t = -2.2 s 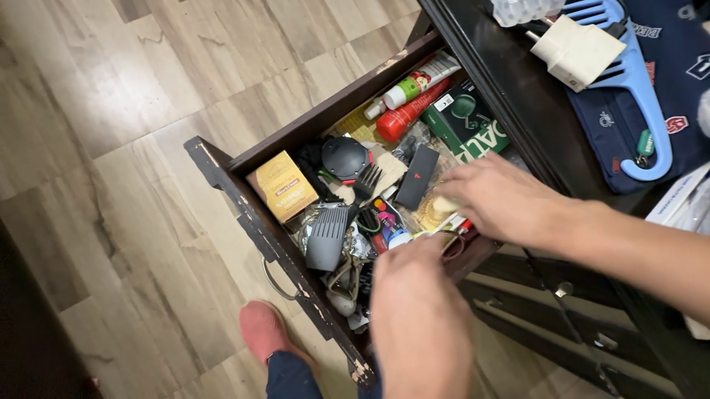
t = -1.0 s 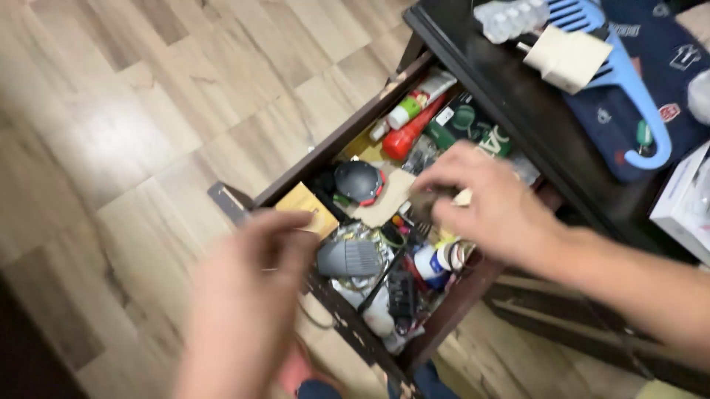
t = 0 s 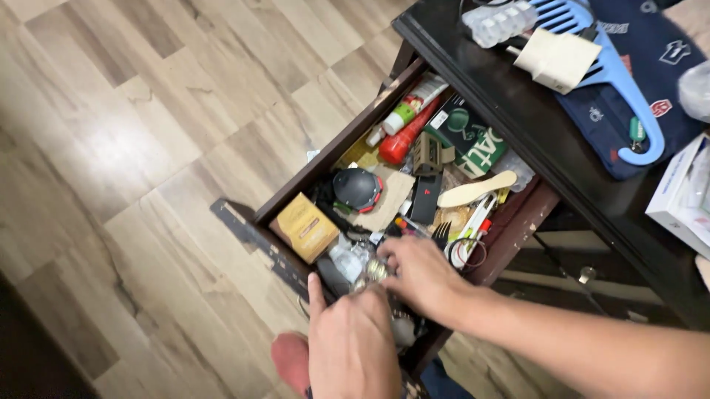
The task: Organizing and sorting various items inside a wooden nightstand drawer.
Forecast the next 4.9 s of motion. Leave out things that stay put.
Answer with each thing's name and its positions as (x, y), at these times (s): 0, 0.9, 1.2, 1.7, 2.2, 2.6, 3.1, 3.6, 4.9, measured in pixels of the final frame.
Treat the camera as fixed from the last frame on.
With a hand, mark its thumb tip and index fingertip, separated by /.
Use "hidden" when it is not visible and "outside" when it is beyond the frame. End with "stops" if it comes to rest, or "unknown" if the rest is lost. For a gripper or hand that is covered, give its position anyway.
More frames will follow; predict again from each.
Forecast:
bunch of silver pill blister packs: (366, 269) (424, 202) (429, 235) outside (428, 369) (655, 212) (663, 95) outside (661, 95)
white printed flat box: (685, 197) (685, 197) (685, 197) (685, 197) (685, 197) (685, 197) (685, 197) outside outside
clear plastic bag of white items: (697, 91) (697, 91) (697, 91) (697, 91) (697, 91) (697, 91) outside outside hidden
left hand: (378, 318)/(378, 312) (360, 247)/(346, 209) (349, 260)/(325, 237) outside/(335, 346) (417, 344)/(392, 321) (659, 187)/(612, 174) (681, 73)/(634, 67) outside (675, 75)/(619, 70)
right hand: (384, 283)/(379, 253) (420, 222)/(425, 196) (432, 223)/(412, 198) outside/(345, 352) (545, 270)/(514, 236) outside outside outside outside

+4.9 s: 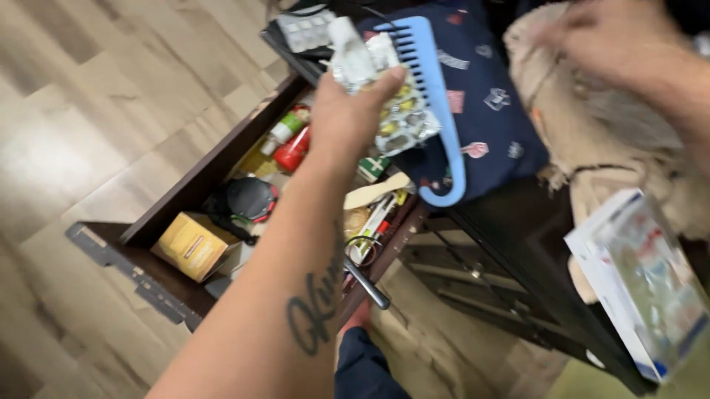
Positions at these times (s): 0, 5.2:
bunch of silver pill blister packs: (388, 94) (529, 22)
right hand: (536, 35)/(558, 38) outside

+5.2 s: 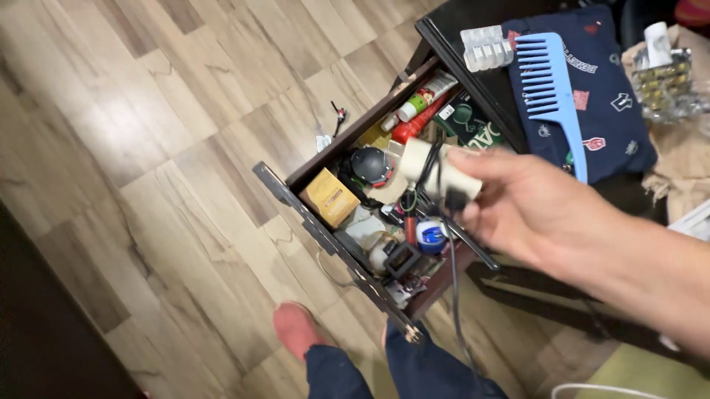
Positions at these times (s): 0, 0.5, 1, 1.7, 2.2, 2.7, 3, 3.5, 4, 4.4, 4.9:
white charger with black cable: (439, 174) (590, 51) (590, 115) (496, 154) (408, 121) (426, 116) (419, 89) (406, 107) stops
round black and red gadget: (371, 165) (371, 165) (371, 165) (371, 165) (407, 132) (420, 151) (425, 159) (426, 177) (409, 179) (453, 124) (463, 161)
right hand: (456, 170)/(438, 169) (550, 134)/(524, 129) (571, 226)/(527, 208) (489, 151)/(482, 140) (395, 124)/(405, 108) (420, 130)/(418, 113) (418, 100)/(422, 91) (422, 102)/(418, 92) (420, 188)/(421, 150) (464, 107)/(443, 113) (483, 135)/(450, 140)

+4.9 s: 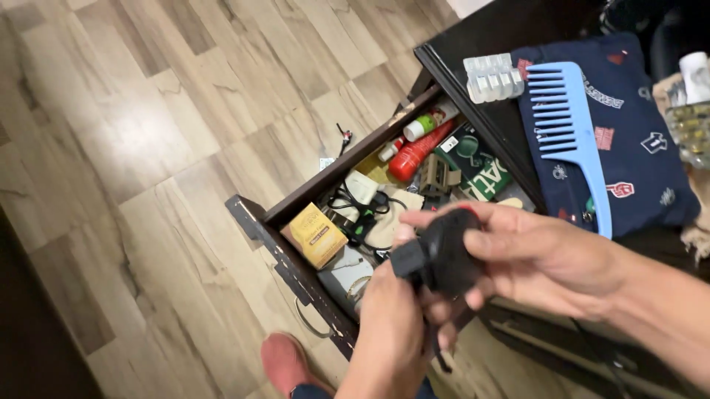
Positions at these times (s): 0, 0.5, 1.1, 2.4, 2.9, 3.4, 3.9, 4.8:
white charger with black cable: (356, 193) (370, 157) hidden (353, 182) stops
round black and red gadget: (446, 252) (395, 130) hidden (382, 160) stops
flat black rectangular case: (436, 217) (436, 217) (436, 217) (464, 207) (357, 257) (337, 243) (344, 264) hidden
cream wooden brush: (505, 205) (486, 194) (465, 181) (452, 203) stops
brown plastic clipper attachment: (438, 175) (438, 175) (438, 175) (438, 175) (438, 175) (438, 175) (438, 175) (427, 209)
left hand: (401, 230)/(435, 268) (356, 164)/(361, 163) (398, 158)/(393, 123) (452, 285)/(430, 230) (321, 328)/(308, 279) (352, 295)/(365, 282) (385, 309)/(380, 299) (382, 261)/(372, 252)
right hand: (467, 232)/(427, 224) (397, 130)/(398, 117) (482, 186)/(469, 165) (450, 210)/(456, 195) (359, 259)/(367, 259) (426, 255)/(403, 253) (466, 219)/(455, 200) (417, 214)/(423, 201)

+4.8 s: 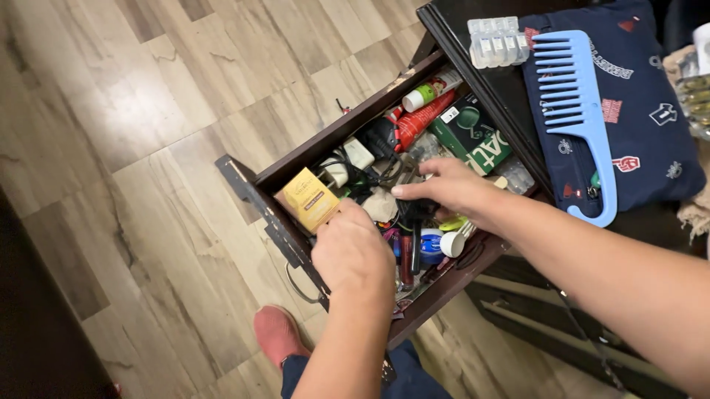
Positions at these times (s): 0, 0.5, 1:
brown plastic clipper attachment: (402, 174) (462, 120) (637, 54)
beige cardboard piece: (380, 205) (424, 146) (648, 19)
left hand: (364, 237)/(354, 229) (374, 247)/(366, 239) (361, 235)/(348, 233)
right hand: (399, 189)/(406, 178) (466, 137)/(465, 136) (637, 77)/(661, 55)

